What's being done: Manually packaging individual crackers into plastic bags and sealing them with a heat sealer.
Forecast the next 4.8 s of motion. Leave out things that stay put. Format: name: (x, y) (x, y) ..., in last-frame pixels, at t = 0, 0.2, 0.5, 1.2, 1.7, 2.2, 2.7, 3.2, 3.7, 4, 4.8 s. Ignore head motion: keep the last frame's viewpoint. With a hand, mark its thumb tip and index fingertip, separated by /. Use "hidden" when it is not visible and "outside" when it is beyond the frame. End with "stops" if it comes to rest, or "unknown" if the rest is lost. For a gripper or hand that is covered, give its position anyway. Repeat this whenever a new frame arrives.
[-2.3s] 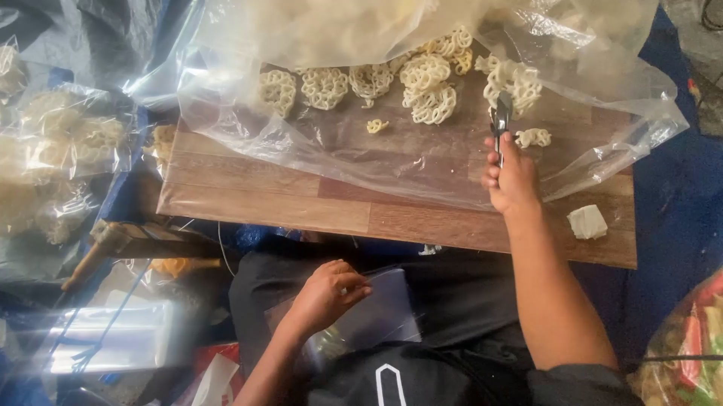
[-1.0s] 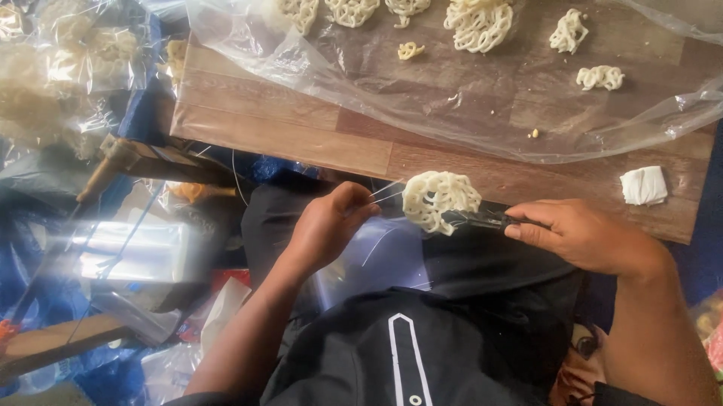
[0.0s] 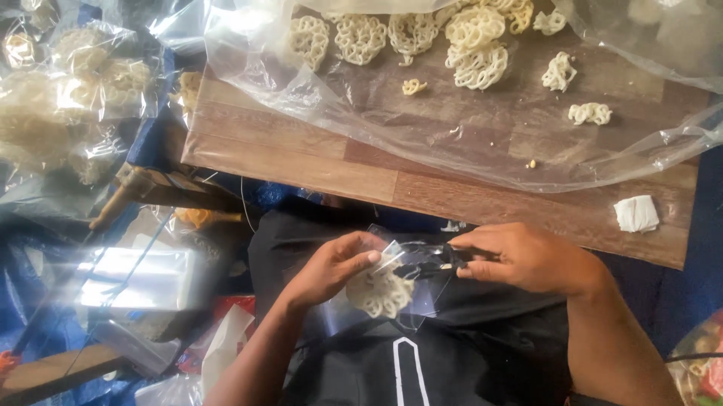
metal tongs: (438, 258) (502, 135) (507, 74) (536, 156) (508, 208) (469, 242) (511, 146) (520, 140) stops
round white lattice cracker: (380, 291) (368, 297) (367, 297) (383, 222) (378, 246) (380, 283) (351, 244) (378, 257) (398, 265) (394, 269) (374, 249)
round white lattice cracker: (474, 30) (474, 30) (474, 30) (467, 125) (427, 203) (393, 247) (345, 204) (370, 212) (396, 231) (399, 246) (375, 234)
small clear plastic bag: (382, 282) (373, 287) (365, 288) (384, 220) (386, 241) (388, 267) (349, 222) (374, 232) (397, 245) (396, 250) (374, 234)
left hand: (368, 257)/(382, 250) (351, 270)/(371, 261) (348, 317)/(370, 285) (365, 251)/(374, 206) (361, 258)/(370, 215) (366, 271)/(380, 231) (320, 221)/(329, 200) (367, 224)/(364, 195) (364, 215)/(373, 213) (369, 225)/(369, 223) (324, 208)/(336, 203)
right hand: (486, 219)/(490, 225) (524, 153)/(525, 169) (522, 84)/(517, 100) (563, 181)/(546, 175) (533, 234)/(530, 202) (501, 272)/(490, 243) (515, 165)/(540, 122) (386, 213)/(388, 193) (419, 190)/(409, 194) (419, 222)/(417, 189) (404, 196)/(397, 198)

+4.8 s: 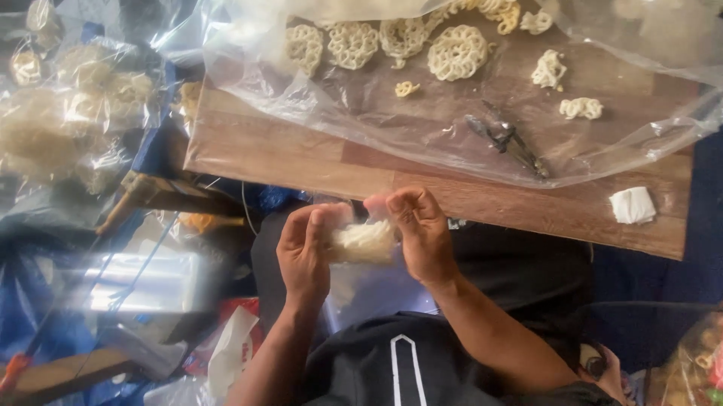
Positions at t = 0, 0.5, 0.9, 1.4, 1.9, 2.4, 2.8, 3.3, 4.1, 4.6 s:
metal tongs: (507, 141) (507, 141) hidden hidden hidden hidden hidden hidden (497, 143) (619, 125)
round white lattice cracker: (364, 251) (248, 271) (161, 299) (168, 313) (169, 308) (169, 308) (167, 307) (216, 297) hidden hidden
round white lattice cracker: (364, 236) (244, 249) (152, 293) (155, 302) (155, 294) (155, 295) (154, 295) (202, 283) hidden hidden
small clear plastic bag: (364, 237) (243, 251) (148, 296) (153, 303) (155, 298) (155, 298) (153, 297) (205, 286) hidden hidden
left hand: (315, 213)/(327, 208) (187, 268)/(195, 271) (127, 336)/(109, 326) (95, 342)/(80, 343) (91, 333)/(84, 339) (91, 333)/(84, 341) (93, 331)/(87, 339) (184, 311)/(185, 293) (386, 265)/(382, 246) (378, 257)/(378, 246)
right hand: (391, 198)/(386, 201) (280, 207)/(295, 203) (171, 253)/(151, 244) (136, 255)/(153, 240) (132, 244)/(154, 227) (132, 244)/(155, 231) (128, 246)/(155, 234) (191, 238)/(198, 218) (501, 172)/(520, 145) (621, 150)/(633, 145)

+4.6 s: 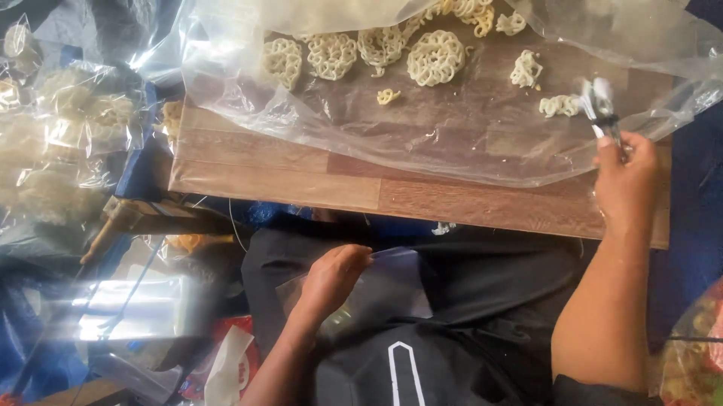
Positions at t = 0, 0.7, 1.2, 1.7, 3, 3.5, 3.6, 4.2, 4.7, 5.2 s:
metal tongs: (604, 116) (455, 75) (453, 54) (476, 82) (455, 235) (464, 261) (463, 265) (435, 232) (389, 101) (380, 84)
round white lattice cracker: (436, 58) (436, 58) (429, 39) (427, 45) (399, 225) (405, 265) (402, 273) (359, 292) (355, 323) (315, 271)
round white lattice cracker: (332, 55) (332, 55) (332, 55) (332, 55) (332, 55) (332, 55) (332, 55) (332, 55) (332, 55) (345, 67)
small clear plastic bag: (378, 284) (357, 286) (361, 286) (333, 219) (309, 236) (329, 255) (351, 266) (357, 287) (354, 311) (321, 254)
left hand: (367, 265)/(366, 254) (362, 279)/(366, 276) (368, 271)/(366, 270) (323, 226)/(326, 230) (333, 248)/(324, 244) (371, 286)/(367, 260) (380, 298)/(375, 256) (332, 267)/(352, 258) (342, 340)/(357, 296) (310, 293)/(310, 249)
right hand: (607, 143)/(619, 137) (474, 106)/(473, 71) (474, 86)/(456, 46) (485, 102)/(491, 68) (490, 253)/(472, 224) (504, 274)/(477, 249) (503, 277)/(480, 255) (480, 253)/(448, 211) (406, 103)/(402, 123) (403, 96)/(398, 109)

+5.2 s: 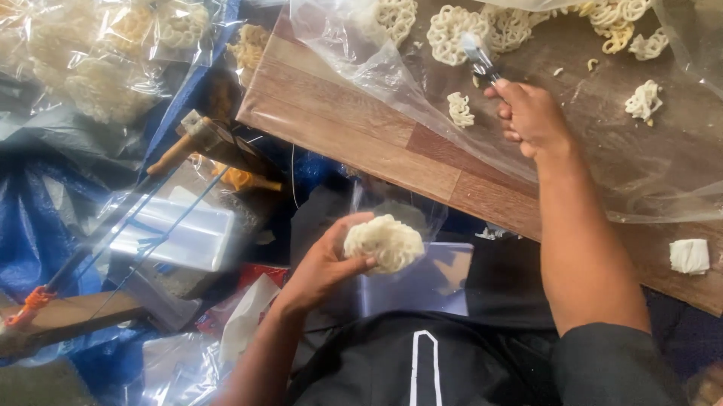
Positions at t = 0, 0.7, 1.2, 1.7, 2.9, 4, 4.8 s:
metal tongs: (483, 64) (562, 220) (572, 232) (508, 282) (603, 165) hidden hidden
round white lattice cracker: (384, 244) (424, 239) (418, 243) (427, 284) (405, 280) (209, 270) (184, 274)
round white lattice cracker: (456, 35) (521, 199) (528, 212) (474, 277) (424, 269) (179, 267) (156, 272)
small clear plastic bag: (390, 228) (439, 232) (431, 237) (436, 277) (407, 266) (203, 262) (169, 264)
left hand: (374, 265)/(377, 219) (404, 255)/(416, 218) (400, 263)/(411, 220) (432, 307)/(438, 247) (402, 232)/(409, 227) (136, 279)/(142, 280) (114, 294)/(110, 289)
right hand: (502, 83)/(489, 96) (599, 248)/(595, 218) (613, 261)/(600, 231) (547, 293)/(522, 275) (417, 243)/(413, 237) (213, 206)/(232, 206) (182, 218)/(172, 214)

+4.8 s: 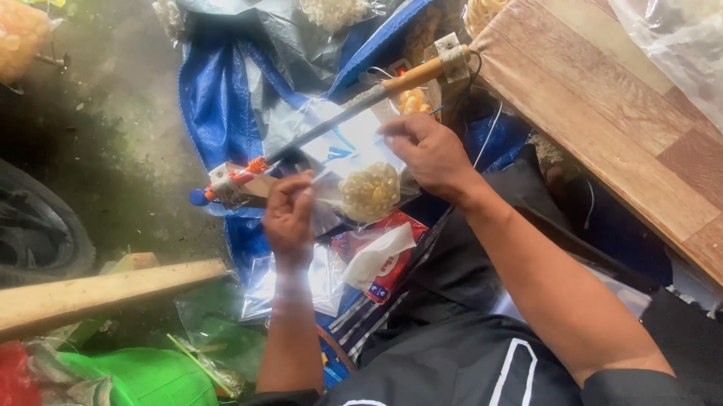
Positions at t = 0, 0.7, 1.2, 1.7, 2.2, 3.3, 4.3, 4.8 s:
round white lattice cracker: (369, 195) (373, 192) (365, 182) (357, 179) (369, 184) hidden hidden hidden
round white lattice cracker: (371, 186) (374, 182) (365, 172) (358, 169) (371, 175) hidden hidden hidden
small clear plastic bag: (361, 180) (364, 177) (356, 169) (352, 167) (365, 173) hidden hidden hidden
small clear plastic bag: hidden hidden hidden hidden hidden (541, 279) (609, 298) (572, 299)
left hand: (309, 187)/(309, 181) (297, 186)/(298, 171) (294, 174)/(294, 166) (289, 166)/(287, 159) (299, 173)/(298, 167) (577, 280)/(583, 260) (626, 292)/(622, 288) (614, 318)/(594, 303)
right hand: (390, 141)/(382, 133) (377, 120)/(403, 122) (374, 107)/(399, 107) (374, 106)/(398, 108) (391, 117)/(413, 117) outside outside outside

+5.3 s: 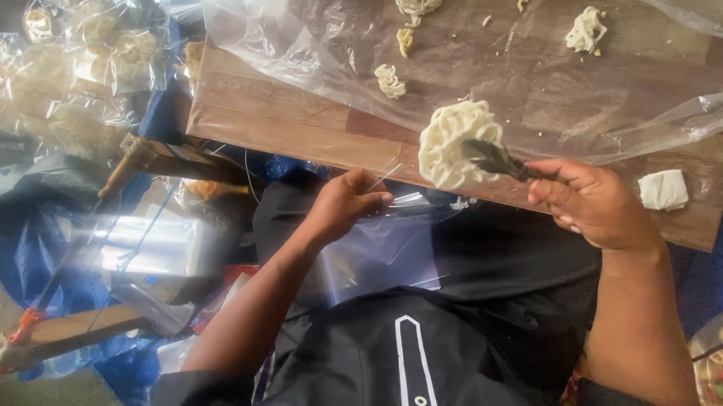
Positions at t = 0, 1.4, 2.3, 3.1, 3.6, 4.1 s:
metal tongs: (505, 165) (416, 249) (454, 25) (532, 61) (579, 83) (494, 140)
round white lattice cracker: (459, 144) (337, 266) (332, 266) (301, 194) (350, 190) (349, 198)
small clear plastic bag: (395, 203) (359, 262) (346, 252) (326, 194) (356, 183) (375, 191)
large irregular white lattice cracker: hidden hidden hidden hidden (544, 45) (439, 119)
left hand: (390, 199)/(384, 196) (348, 229)/(362, 216) (330, 287)/(339, 259) (320, 225)/(316, 181) (345, 222)/(343, 179) (340, 229)/(342, 178)
right hand: (542, 188)/(525, 169) (452, 270)/(437, 238) (464, 29)/(461, 42) unknown

